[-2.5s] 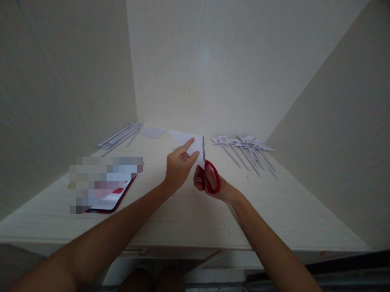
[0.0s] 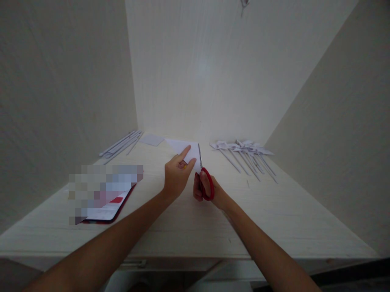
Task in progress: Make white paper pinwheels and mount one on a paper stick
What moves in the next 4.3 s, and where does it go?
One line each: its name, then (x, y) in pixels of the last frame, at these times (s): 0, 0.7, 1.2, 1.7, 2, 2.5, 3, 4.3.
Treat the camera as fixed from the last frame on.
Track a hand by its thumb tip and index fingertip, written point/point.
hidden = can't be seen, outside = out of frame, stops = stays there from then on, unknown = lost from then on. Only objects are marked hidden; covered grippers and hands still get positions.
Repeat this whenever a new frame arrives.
red-handled scissors: (204, 176) (208, 177) (209, 174) (210, 177) (215, 172) (216, 179) (214, 177) (215, 176)
folded white paper: (189, 152) (192, 152) (192, 151) (192, 151) (190, 152) (189, 151) (197, 157) (198, 161)
left hand: (195, 159)/(189, 145) (197, 160)/(192, 146) (197, 159)/(192, 145) (197, 158)/(189, 145) (195, 156)/(186, 145) (196, 157)/(186, 145) (202, 164)/(195, 150) (203, 169)/(200, 154)
right hand: (201, 170)/(199, 189) (215, 177)/(200, 185) (217, 169)/(202, 180) (218, 170)/(194, 182) (227, 163)/(202, 178) (223, 166)/(206, 188) (219, 164)/(208, 186) (217, 165)/(205, 186)

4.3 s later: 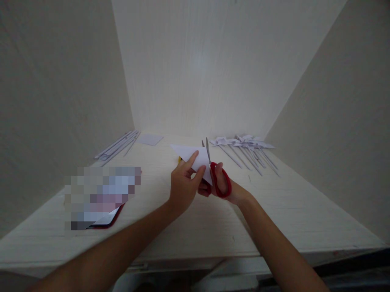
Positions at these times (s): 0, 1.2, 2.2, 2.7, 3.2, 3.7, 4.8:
red-handled scissors: (215, 173) (212, 172) (222, 175) (226, 161) (223, 173) (220, 176) (219, 177)
folded white paper: (197, 158) (197, 158) (200, 163) (202, 167) (199, 163) stops
left hand: (203, 166)/(198, 151) (202, 167)/(197, 151) (205, 168)/(204, 163) (207, 172)/(203, 155) (204, 169)/(201, 146) stops
right hand: (217, 162)/(206, 184) (210, 162)/(205, 190) (224, 175)/(227, 175) (220, 164)/(225, 161) (230, 163)/(212, 178) (225, 167)/(210, 184) (223, 171)/(211, 186)

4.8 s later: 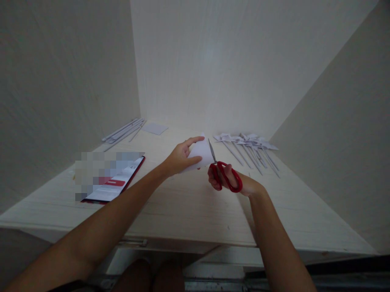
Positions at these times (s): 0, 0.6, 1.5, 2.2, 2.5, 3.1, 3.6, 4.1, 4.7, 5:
left hand: (205, 159)/(204, 138) (206, 158)/(203, 137) (204, 157)/(208, 149) (203, 156)/(207, 149) stops
right hand: (227, 163)/(212, 177) (224, 162)/(214, 178) (222, 161)/(213, 176) (221, 161)/(214, 176) (219, 163)/(216, 176) (217, 162)/(215, 177) (214, 163)/(215, 178) (214, 163)/(214, 179) (212, 163)/(216, 182) (211, 164)/(215, 180)

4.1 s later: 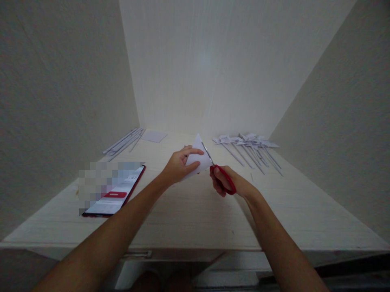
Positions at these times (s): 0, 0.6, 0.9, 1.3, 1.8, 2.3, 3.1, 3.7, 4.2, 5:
red-handled scissors: (218, 172) (217, 171) (217, 172) (217, 171) (222, 162) (221, 170) (229, 175) (227, 174) (220, 171) (220, 170)
folded white paper: (199, 157) (198, 157) (198, 157) (197, 157) (195, 156) (195, 155) (196, 157) (199, 160) (201, 165) (204, 167)
left hand: (201, 163)/(204, 154) (201, 163)/(203, 155) (202, 163)/(203, 155) (202, 164)/(200, 149) (199, 162)/(197, 147) (199, 161)/(197, 147) (198, 163)/(198, 146) (199, 166)/(201, 148) (205, 171)/(206, 154) (208, 172)/(208, 155)
right hand: (213, 167)/(214, 183) (210, 168)/(217, 186) (210, 169)/(215, 185) (214, 169)/(215, 180) (215, 162)/(214, 164) (210, 180)/(207, 167) (241, 167)/(219, 189) (235, 164)/(219, 188) (225, 163)/(215, 188) (225, 163)/(215, 192)

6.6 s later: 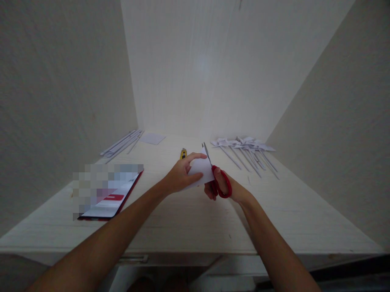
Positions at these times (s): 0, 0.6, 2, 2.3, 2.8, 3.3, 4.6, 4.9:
red-handled scissors: (216, 174) (216, 173) (237, 186) stops
right hand: (214, 167)/(211, 196) (213, 167)/(211, 194) (204, 169)/(204, 174) (204, 168)/(205, 173) (208, 167)/(205, 166) (213, 168)/(208, 165) (209, 167)/(209, 166) (211, 165)/(211, 164)

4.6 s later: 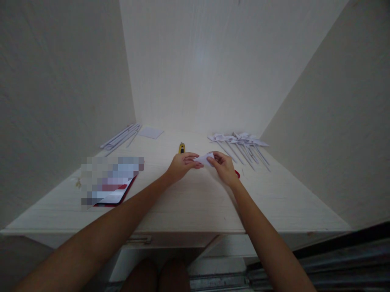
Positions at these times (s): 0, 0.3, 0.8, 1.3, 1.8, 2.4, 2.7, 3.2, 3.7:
right hand: (207, 158)/(207, 158) (208, 157)/(209, 156) (207, 157)/(208, 155) (207, 158)/(207, 156) (207, 158)/(207, 155) (211, 158)/(210, 158) (212, 157)/(210, 159) (207, 162)/(206, 166) (207, 168)/(205, 173)

